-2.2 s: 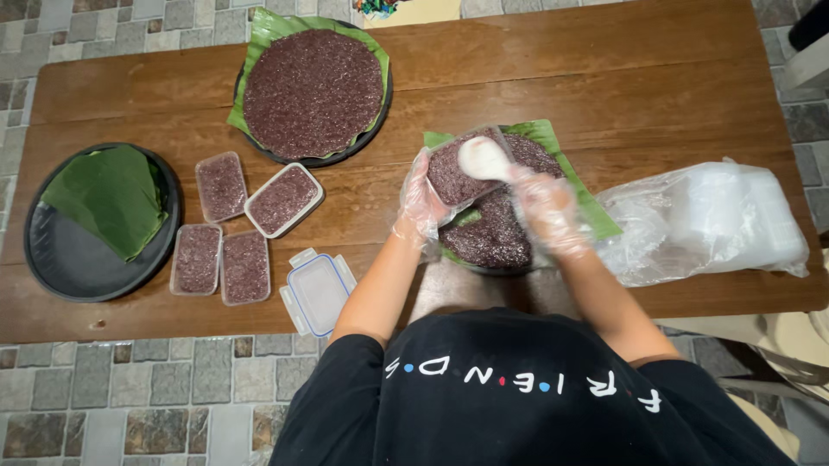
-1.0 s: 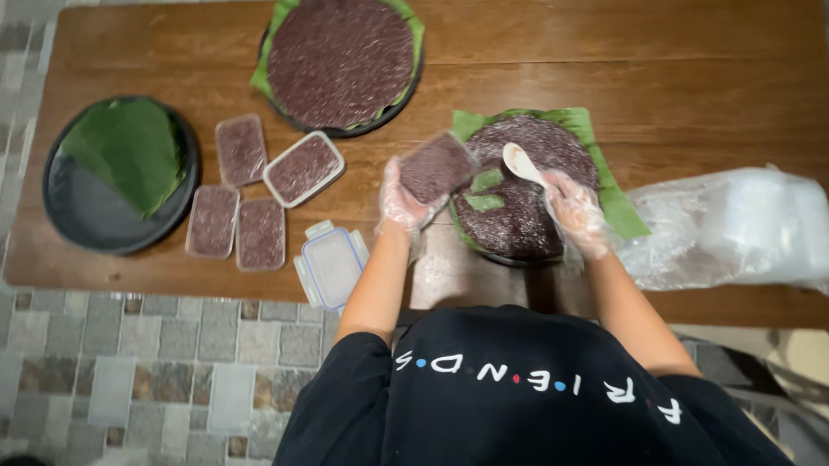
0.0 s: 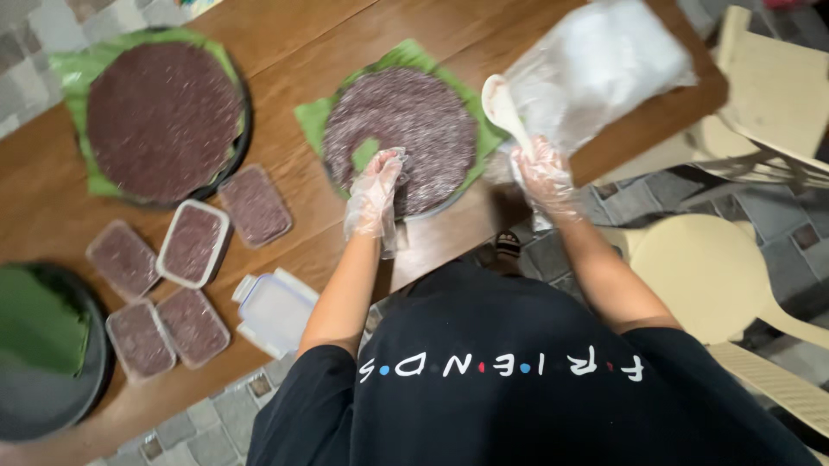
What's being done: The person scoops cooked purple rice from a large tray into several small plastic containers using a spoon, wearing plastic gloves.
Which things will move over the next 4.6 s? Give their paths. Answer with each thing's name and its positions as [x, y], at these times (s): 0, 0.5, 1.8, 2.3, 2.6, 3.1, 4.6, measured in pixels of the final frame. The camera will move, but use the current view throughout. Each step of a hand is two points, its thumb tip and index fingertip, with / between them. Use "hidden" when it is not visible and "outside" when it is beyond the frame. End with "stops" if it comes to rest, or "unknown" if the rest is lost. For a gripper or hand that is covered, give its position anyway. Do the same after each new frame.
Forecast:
white plastic spoon: [505, 113] [570, 70] outside outside outside outside [569, 32]
stack of empty plastic containers: hidden hidden outside outside outside [619, 43] outside
clear plastic bag with containers: [589, 80] [573, 86] [603, 60] [605, 60] [599, 62] [585, 54] [636, 32]
left hand: [397, 160]/[398, 152] [526, 138]/[510, 139] [623, 55]/[606, 42] [631, 53]/[610, 33] [584, 65]/[559, 44] [536, 105]/[526, 78] [498, 50]/[496, 55]
right hand: [522, 159]/[522, 152] [588, 103]/[594, 84] [658, 33]/[663, 11] [651, 36]/[664, 4] [650, 30]/[658, 1] [619, 29]/[641, 15] [585, 64]/[584, 74]

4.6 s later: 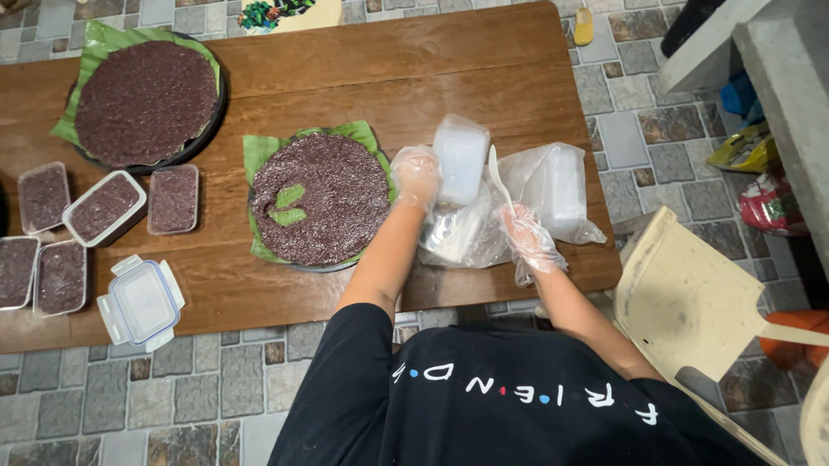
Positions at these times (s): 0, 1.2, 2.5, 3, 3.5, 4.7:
white plastic spoon: [497, 176] [416, 190] [342, 212] [301, 172] [371, 166] [337, 210]
clear rectangular plastic container: hidden [291, 198] [258, 193] [321, 169] [303, 182] [274, 196]
stack of empty plastic containers: [459, 160] [385, 204] stops
clear plastic bag with containers: [521, 207] [413, 254] stops
left hand: [428, 166]/[427, 169] [287, 227]/[282, 205] [242, 211]/[241, 199] [307, 191]/[290, 169] [276, 197]/[281, 184] [257, 218]/[267, 209]
right hand: [502, 209]/[503, 216] [429, 212]/[433, 210] [359, 229]/[362, 227] [336, 198]/[332, 203] [389, 191]/[389, 189] [358, 229]/[354, 225]

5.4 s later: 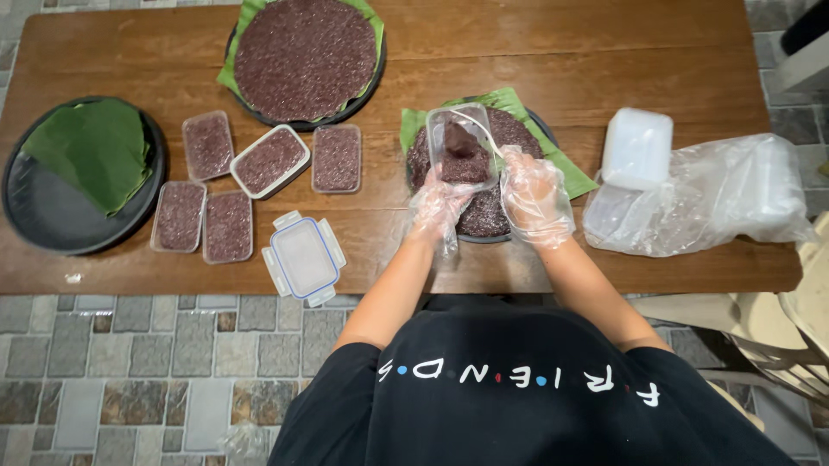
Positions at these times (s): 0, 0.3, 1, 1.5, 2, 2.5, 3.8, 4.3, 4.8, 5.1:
white plastic spoon: [479, 127] [517, 136] [491, 206] [470, 231] [502, 163] [515, 127] [457, 196] [448, 170] [501, 156] [509, 127]
clear rectangular plastic container: [461, 148] [438, 156] [401, 182] [404, 180] [430, 167] [443, 161] [393, 216] [441, 164] [464, 143] [476, 153]
left hand: [450, 183]/[449, 157] [421, 174]/[436, 165] [395, 210]/[391, 194] [393, 212]/[389, 193] [430, 193]/[421, 161] [434, 199]/[423, 174] [401, 254]/[398, 246] [415, 191]/[425, 163] [439, 145]/[468, 136] [454, 156]/[478, 140]
right hand: [509, 166]/[503, 158] [534, 171]/[532, 168] [507, 226]/[512, 225] [491, 242]/[493, 244] [518, 201]/[510, 192] [528, 168]/[520, 165] [479, 219]/[481, 224] [486, 194]/[485, 199] [534, 189]/[527, 172] [547, 150]/[540, 153]

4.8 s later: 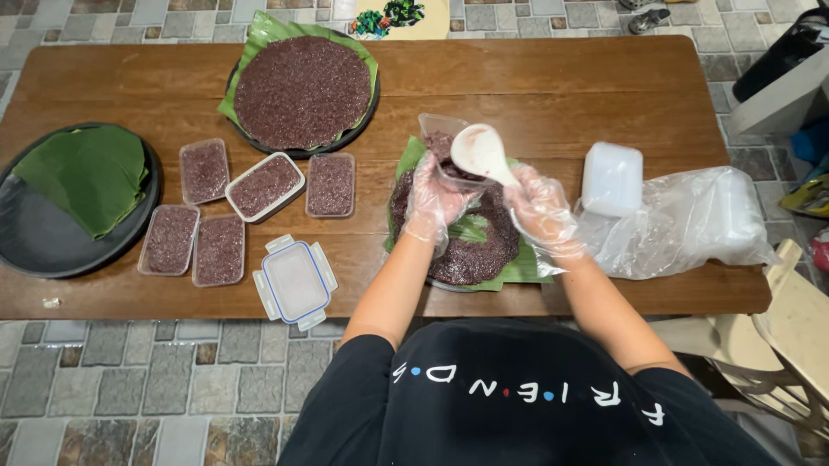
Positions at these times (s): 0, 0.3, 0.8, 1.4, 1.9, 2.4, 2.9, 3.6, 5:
white plastic spoon: [486, 157] [492, 129] [466, 172] [459, 200] [461, 202] [462, 178] [447, 168] [458, 196] [462, 149]
clear rectangular plastic container: [452, 151] [463, 159] [459, 205] [454, 185] [445, 173] [444, 181] [445, 183] [440, 170] [457, 165]
left hand: [429, 152]/[456, 146] [443, 161]/[465, 149] [444, 187]/[463, 182] [420, 183]/[448, 185] [414, 178]/[448, 174] [422, 190]/[449, 171] [436, 178]/[450, 172] [413, 163]/[451, 170] [442, 169]/[452, 162]
right hand: [516, 186]/[509, 171] [526, 149]/[520, 152] [499, 162]/[501, 160] [484, 208]/[489, 209] [487, 213]/[493, 222] [485, 200]/[480, 195] [480, 194]/[469, 175] [485, 199]/[473, 190] [491, 158]/[486, 155]

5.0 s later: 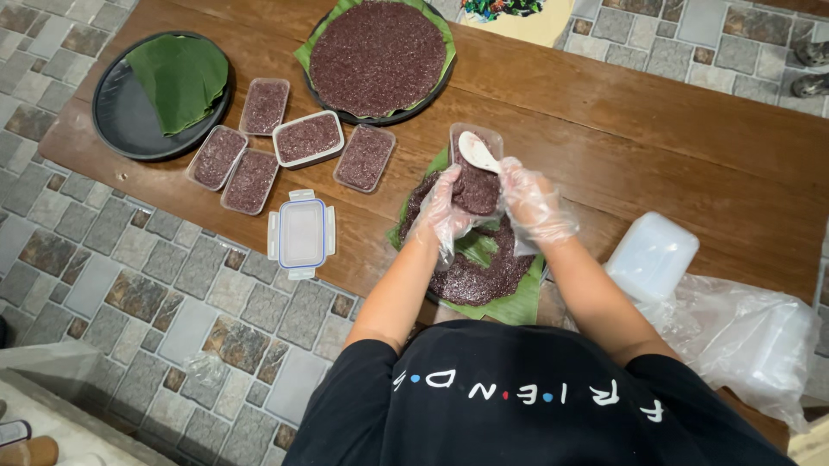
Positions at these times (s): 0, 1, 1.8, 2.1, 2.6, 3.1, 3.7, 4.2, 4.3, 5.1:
white plastic spoon: [481, 154] [456, 184] [545, 230] [536, 237] [457, 164] [479, 128] [476, 158] [479, 173] stops
clear rectangular plastic container: [475, 170] [455, 166] [407, 183] [413, 187] [404, 168] [434, 168] [465, 173] [458, 171] [461, 172] [473, 175]
left hand: [457, 168]/[474, 165] [432, 151]/[463, 154] [389, 169]/[411, 172] [395, 172]/[413, 180] [383, 155]/[412, 160] [408, 149]/[446, 151] [445, 155]/[476, 158] [438, 143]/[473, 145] [441, 147]/[475, 145] [452, 150]/[479, 149]
right hand: [506, 171]/[504, 168] [485, 202]/[481, 196] [547, 258]/[547, 265] [532, 266]/[534, 269] [470, 201]/[463, 192] [488, 172]/[483, 159] [486, 196]/[490, 175] [500, 212]/[499, 191] [502, 203]/[499, 184] [493, 204]/[493, 186]

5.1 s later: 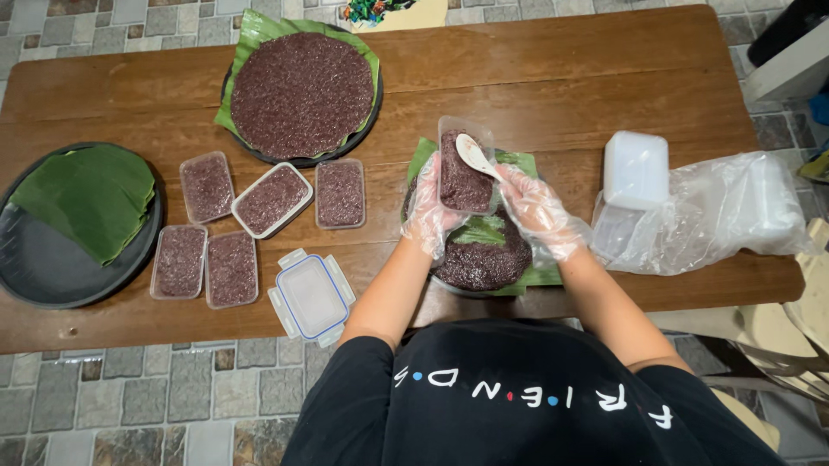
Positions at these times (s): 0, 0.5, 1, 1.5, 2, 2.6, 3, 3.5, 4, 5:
white plastic spoon: [477, 158] [518, 176] [544, 211] [485, 210] [428, 154] [445, 141] [456, 147] [466, 169] [458, 176] [460, 174]
clear rectangular plastic container: [466, 166] [436, 181] [396, 207] [398, 206] [422, 181] [433, 179] [444, 177] [448, 176] [448, 175] [429, 168]
left hand: [438, 149]/[463, 140] [410, 161]/[436, 154] [374, 195]/[390, 188] [374, 196]/[390, 189] [395, 171]/[415, 160] [405, 162]/[429, 148] [420, 159]/[442, 147] [422, 162]/[448, 148] [418, 157]/[442, 147] [403, 157]/[432, 142]
right hand: [498, 186]/[491, 169] [531, 211]/[530, 203] [553, 237]/[557, 245] [506, 231]/[505, 235] [467, 183]/[460, 182] [483, 175]/[471, 166] [490, 181]/[482, 156] [500, 197]/[491, 184] [494, 203]/[482, 190] [491, 198]/[483, 212]

